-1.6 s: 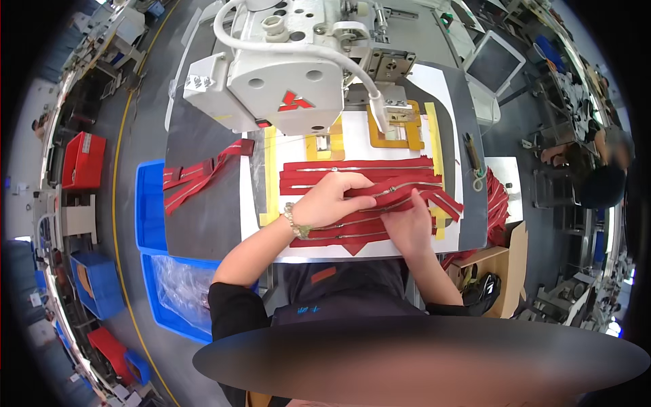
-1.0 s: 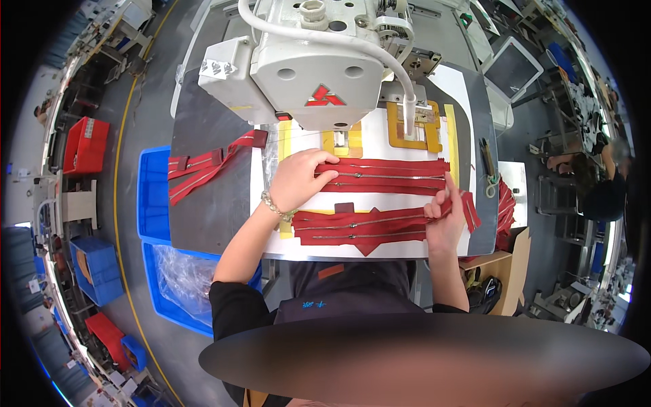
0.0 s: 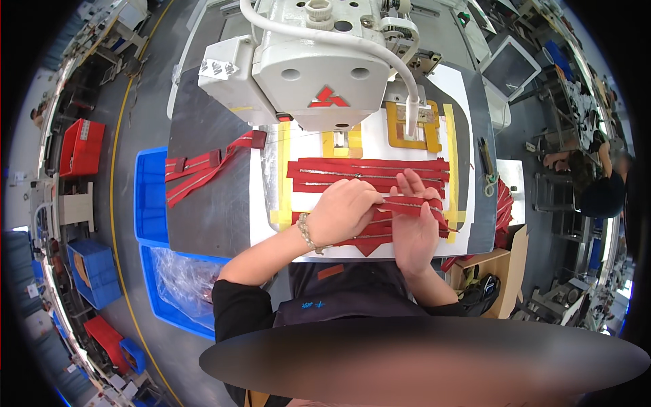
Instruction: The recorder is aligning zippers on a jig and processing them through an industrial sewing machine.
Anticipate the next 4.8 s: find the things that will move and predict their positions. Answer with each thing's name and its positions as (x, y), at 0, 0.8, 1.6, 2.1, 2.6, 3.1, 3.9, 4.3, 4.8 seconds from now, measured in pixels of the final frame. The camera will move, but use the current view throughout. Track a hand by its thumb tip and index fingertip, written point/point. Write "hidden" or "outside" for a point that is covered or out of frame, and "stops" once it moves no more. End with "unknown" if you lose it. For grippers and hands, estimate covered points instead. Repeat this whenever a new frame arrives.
red zipper: (405, 205) (381, 175) (380, 170) (380, 170) (380, 170) (380, 170) (380, 170) (380, 170) hidden
bunch of red zippers: hidden hidden hidden hidden (479, 216) (475, 231) (490, 221) (511, 215) (407, 163)
left hand: (368, 209)/(379, 199) (323, 171)/(323, 157) (297, 161)/(295, 153) (328, 162)/(325, 157) (337, 169)/(337, 161) (331, 168)/(332, 157) (315, 174)/(316, 163) (360, 193)/(366, 183) (399, 177)/(401, 171)
right hand: (423, 202)/(424, 185) (446, 186)/(452, 169) (509, 235)/(513, 233) (473, 211)/(485, 216) (480, 211)/(481, 217) (487, 227)/(487, 224) (505, 221)/(505, 215) (521, 213)/(509, 217) (401, 185)/(393, 170)

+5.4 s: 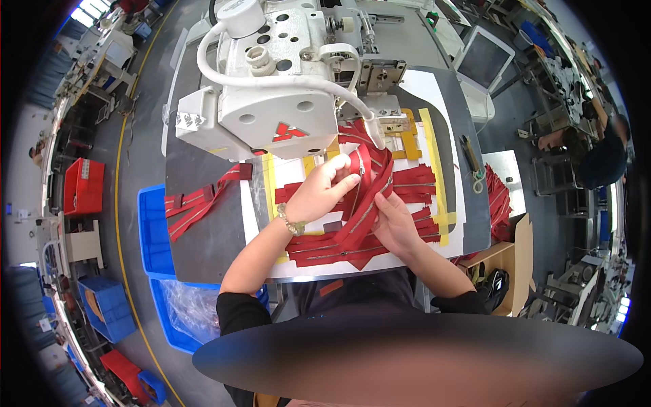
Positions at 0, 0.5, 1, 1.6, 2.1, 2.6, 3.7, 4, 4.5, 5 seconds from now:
bunch of red zippers: (373, 176) (376, 185) (366, 191) (361, 193) (357, 189) stops
stack of dark red leather tabs: hidden hidden hidden hidden hidden (228, 320) (225, 322) (216, 322) (172, 294) (356, 220)
left hand: (360, 181)/(350, 179) (349, 219)/(359, 194) (323, 205)/(326, 182) (313, 207)/(315, 183) (198, 329)/(200, 334) (251, 315)/(250, 317) (239, 300)/(238, 299) (219, 317)/(220, 316) (172, 297)/(174, 287) (344, 219)/(360, 211)
right hand: (381, 195)/(368, 177) (398, 177)/(363, 160) (414, 183)/(409, 165) (433, 189)/(450, 168) (427, 191)/(439, 177) (419, 190)/(427, 176) (426, 188)/(434, 174) (431, 186)/(438, 172) (427, 171)/(433, 156) (369, 207)/(361, 194)

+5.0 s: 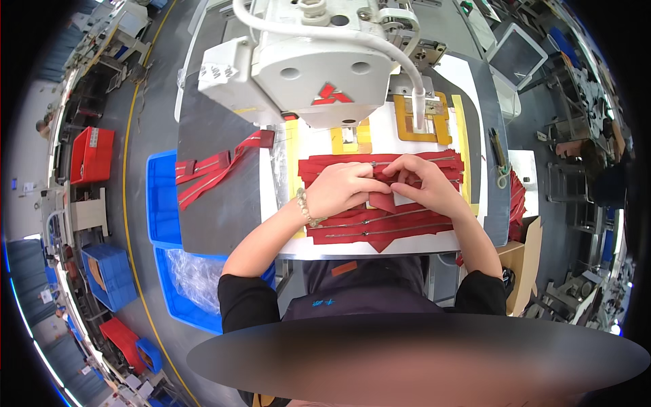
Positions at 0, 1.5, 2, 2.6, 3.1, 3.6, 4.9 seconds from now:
stack of dark red leather tabs: (381, 199) (351, 190) stops
left hand: (367, 197)/(384, 191) (366, 190)/(367, 183) (361, 183)/(357, 179) (359, 177)/(353, 176) (360, 182)/(351, 182) (366, 182)/(354, 184) (366, 187)/(363, 191)
right hand: (395, 188)/(388, 173) (375, 174)/(373, 176) (374, 184)/(371, 177) (370, 187)/(369, 180) (369, 187)/(370, 183) (377, 183)/(378, 183) (373, 185)/(378, 189)

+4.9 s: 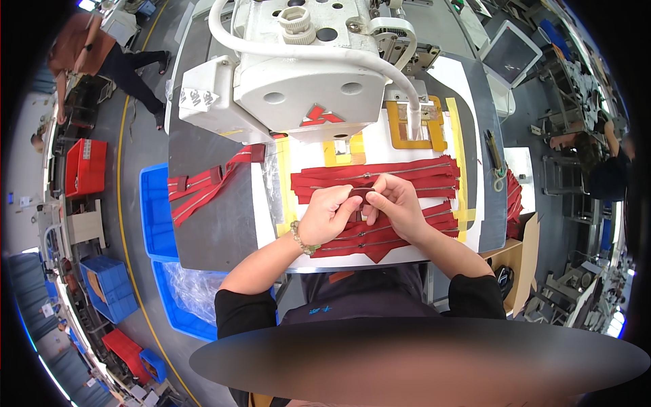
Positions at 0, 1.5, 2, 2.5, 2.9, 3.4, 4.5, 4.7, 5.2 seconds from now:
dark red leather tab: (361, 192) (343, 145) stops
left hand: (360, 199)/(357, 203) (336, 167)/(338, 148) (336, 168)/(338, 146) (328, 168)/(332, 150) (336, 172)/(340, 154) (334, 170)/(339, 152) (316, 167)/(333, 154) stops
right hand: (368, 196)/(373, 200) (344, 144)/(352, 154) (346, 145)/(356, 153) (347, 141)/(358, 149) (344, 143)/(352, 150) (365, 150)/(362, 142) (371, 161)/(353, 154) (367, 161)/(355, 155) (380, 234)/(389, 228)

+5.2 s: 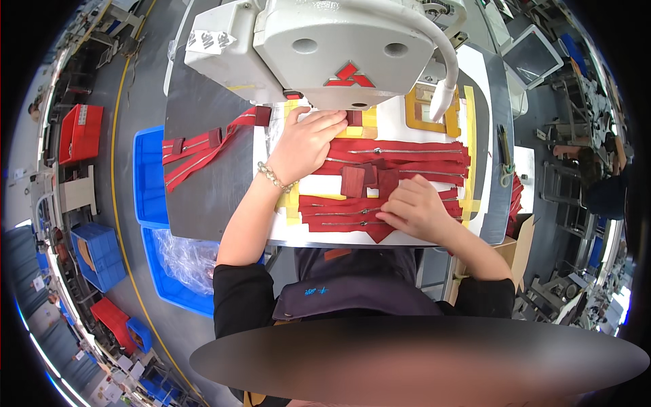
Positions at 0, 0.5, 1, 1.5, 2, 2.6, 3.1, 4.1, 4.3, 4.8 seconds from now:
red zipper: (377, 223) (380, 223) (401, 193) (410, 123) (412, 122) (416, 122) (421, 120) (473, 105) stops
left hand: (325, 136)/(344, 124) (347, 228)/(347, 221) (367, 193)/(369, 182) (371, 168)/(375, 151) (379, 178)/(375, 133) (378, 177)/(373, 132) (371, 175)/(382, 155) (375, 199)/(373, 153) (373, 200)/(370, 158) (376, 202)/(381, 170)
right hand: (384, 213)/(394, 209) (401, 229)/(406, 214) (429, 213)/(431, 198) (433, 117)/(424, 113) (429, 114)/(423, 111) (419, 105)/(420, 92) (399, 112)/(391, 107) (410, 140)/(395, 124) stops

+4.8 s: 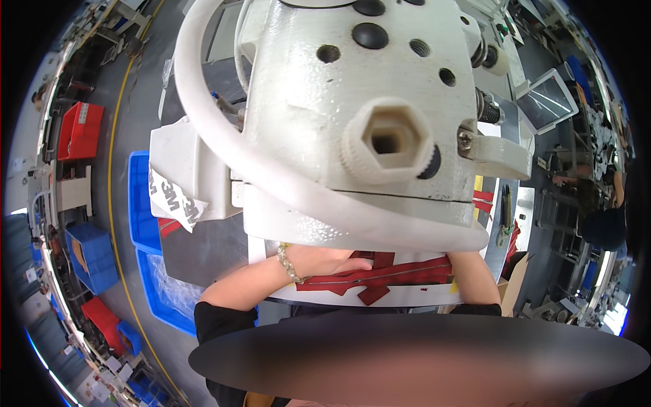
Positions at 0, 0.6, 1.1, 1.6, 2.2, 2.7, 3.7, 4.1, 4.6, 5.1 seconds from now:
left hand: (369, 269)/(377, 234) (370, 267)/(377, 225) (365, 267)/(366, 224) (368, 267)/(369, 224) (370, 263)/(371, 218) (369, 264)/(372, 217) (348, 255)/(351, 203) (363, 260)/(366, 209) (364, 270)/(370, 219) (367, 261)/(367, 220)
right hand: (409, 206)/(397, 188) (410, 206)/(398, 187) (410, 208)/(397, 190) (411, 207)/(396, 189) (410, 208)/(397, 189) (408, 209)/(395, 189) (406, 213)/(395, 193) (410, 209)/(395, 192) (386, 200)/(388, 184) (351, 179)/(348, 148)

